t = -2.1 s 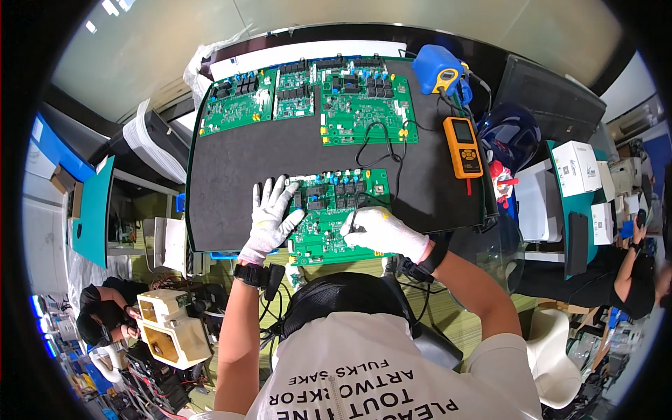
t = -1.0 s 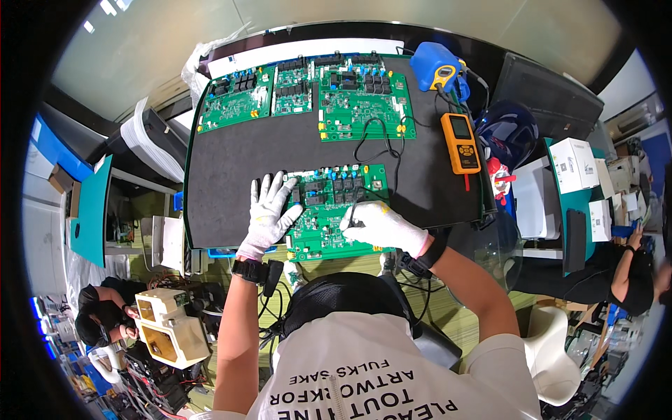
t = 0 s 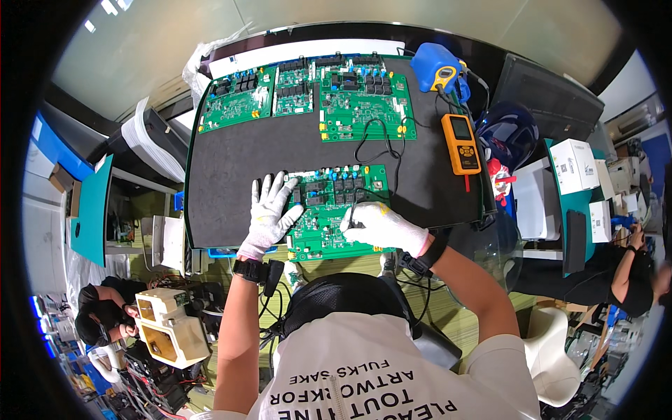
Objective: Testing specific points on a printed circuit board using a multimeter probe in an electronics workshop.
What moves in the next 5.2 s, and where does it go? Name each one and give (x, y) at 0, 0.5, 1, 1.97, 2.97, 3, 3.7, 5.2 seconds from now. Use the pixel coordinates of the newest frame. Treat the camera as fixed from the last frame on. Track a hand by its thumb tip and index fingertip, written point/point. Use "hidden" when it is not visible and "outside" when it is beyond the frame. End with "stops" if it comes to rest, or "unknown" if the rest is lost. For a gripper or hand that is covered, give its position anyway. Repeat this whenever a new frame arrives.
black multimeter probe: (353, 210) (354, 210) (354, 210) (355, 203) (338, 202) stops
right hand: (350, 235)/(349, 230) (350, 233)/(350, 229) (350, 234)/(350, 228) (348, 226)/(346, 222) (332, 223)/(331, 216) stops

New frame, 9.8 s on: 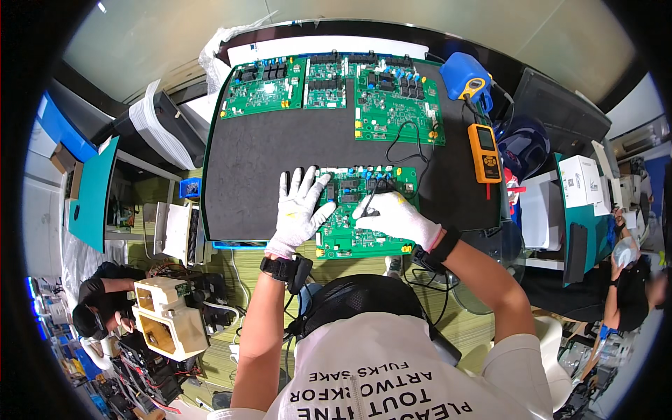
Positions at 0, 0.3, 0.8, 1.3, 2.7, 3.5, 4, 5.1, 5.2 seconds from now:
black multimeter probe: (369, 203) (369, 203) (369, 203) (369, 203) (369, 204) (370, 204) (368, 205) (360, 216) (360, 216)
right hand: (360, 223)/(358, 217) (359, 224)/(358, 218) (360, 224)/(359, 218) (360, 224)/(359, 219) (360, 225)/(358, 218) (361, 228)/(359, 221) (359, 228)/(358, 222) (354, 240)/(355, 234) (355, 239)/(356, 233)

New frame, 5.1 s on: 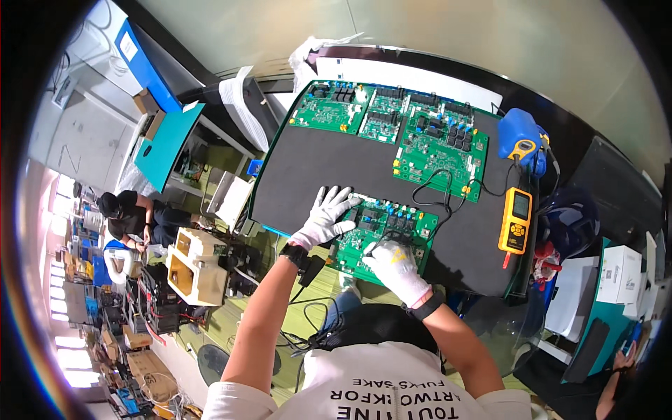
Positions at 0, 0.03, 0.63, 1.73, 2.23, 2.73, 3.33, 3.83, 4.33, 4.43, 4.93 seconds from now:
black multimeter probe: (378, 244) (378, 243) (392, 224) (388, 230) (392, 236) stops
left hand: (355, 229)/(356, 200) (356, 229)/(357, 199) (358, 229)/(362, 204) (359, 229)/(366, 202) (362, 230)/(370, 205) stops
right hand: (365, 262)/(368, 258) (366, 261)/(369, 257) (377, 234)/(381, 231) (375, 239)/(376, 233) stops

